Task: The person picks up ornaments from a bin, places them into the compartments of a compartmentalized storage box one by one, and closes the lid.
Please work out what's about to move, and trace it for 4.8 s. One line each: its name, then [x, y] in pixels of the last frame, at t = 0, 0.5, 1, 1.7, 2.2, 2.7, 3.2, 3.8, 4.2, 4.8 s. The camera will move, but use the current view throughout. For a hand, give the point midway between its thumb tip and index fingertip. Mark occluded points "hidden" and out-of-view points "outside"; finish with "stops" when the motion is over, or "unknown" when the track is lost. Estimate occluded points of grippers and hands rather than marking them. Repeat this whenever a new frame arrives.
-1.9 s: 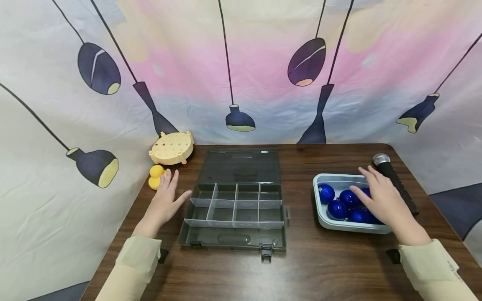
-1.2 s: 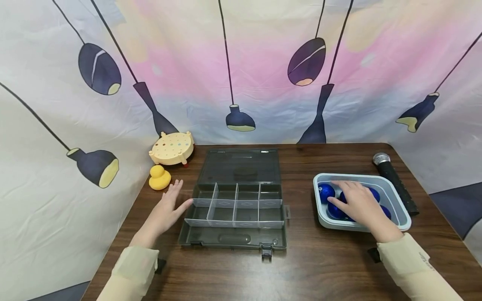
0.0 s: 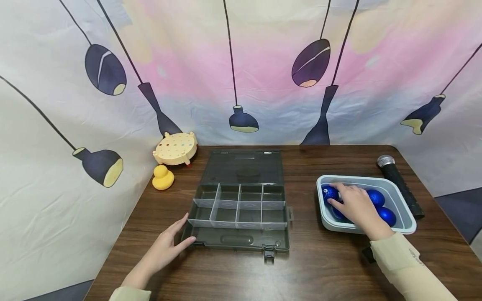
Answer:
blue ball ornament: [331, 195] [334, 188] [318, 180] [284, 186] [278, 189] [274, 190] [273, 193] stops
right hand: [325, 193] [331, 188] [315, 182] [277, 185] [269, 188] [265, 190] [265, 191] [283, 201] [309, 204] [351, 211]

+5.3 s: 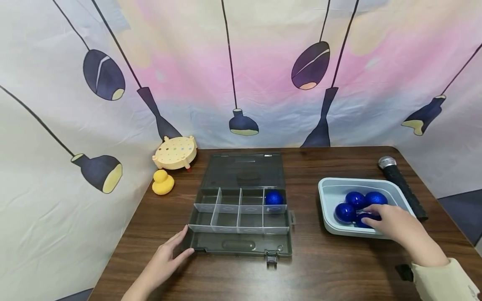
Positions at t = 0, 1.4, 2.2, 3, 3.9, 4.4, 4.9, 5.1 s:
blue ball ornament: [367, 220] [362, 203] [323, 194] [278, 195] [258, 196] [255, 196] [254, 200] [254, 200]
right hand: [358, 218] [355, 203] [318, 192] [270, 192] [249, 196] stops

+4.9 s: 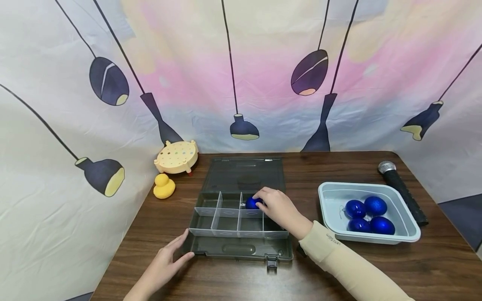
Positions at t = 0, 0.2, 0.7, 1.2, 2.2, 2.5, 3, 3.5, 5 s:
right hand: [248, 202] [249, 202] [253, 201] [265, 205] [313, 208] [331, 205] [345, 202] stops

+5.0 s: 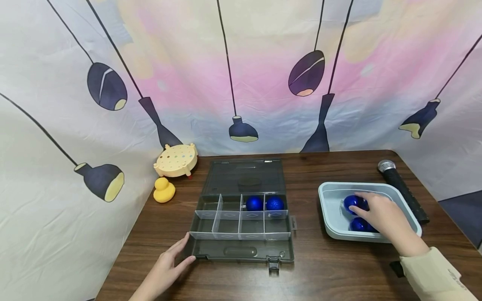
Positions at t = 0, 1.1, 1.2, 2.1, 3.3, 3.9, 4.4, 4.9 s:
shiny blue ball ornament: [354, 204] [342, 194] [339, 193] [313, 194] [272, 197] [252, 199] [244, 197] [238, 197]
right hand: [348, 204] [337, 193] [335, 193] [309, 192] [266, 196] [245, 198] [235, 195] [228, 196]

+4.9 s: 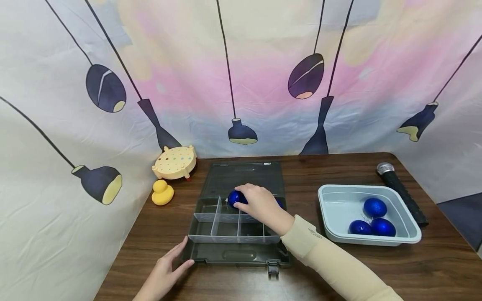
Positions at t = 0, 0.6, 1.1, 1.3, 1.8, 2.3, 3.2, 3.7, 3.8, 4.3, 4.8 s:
shiny blue ball ornament: [237, 199] [231, 201] [229, 204] [230, 204] [229, 207] stops
right hand: [227, 198] [222, 200] [220, 202] [220, 203] [222, 203] [228, 207] [259, 214] [302, 211] [311, 211] [351, 211] [374, 217]

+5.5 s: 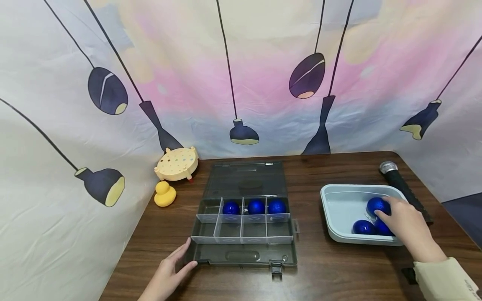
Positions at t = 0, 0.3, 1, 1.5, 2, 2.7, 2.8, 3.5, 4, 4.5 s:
blue ball ornament: [379, 207] [378, 207] [377, 207] [376, 205] [368, 200] [344, 195] [341, 194] [319, 189] [295, 194] [274, 191]
right hand: [375, 207] [374, 207] [374, 206] [371, 204] [364, 201] [340, 196] [337, 195] [316, 189] [290, 193] [268, 191]

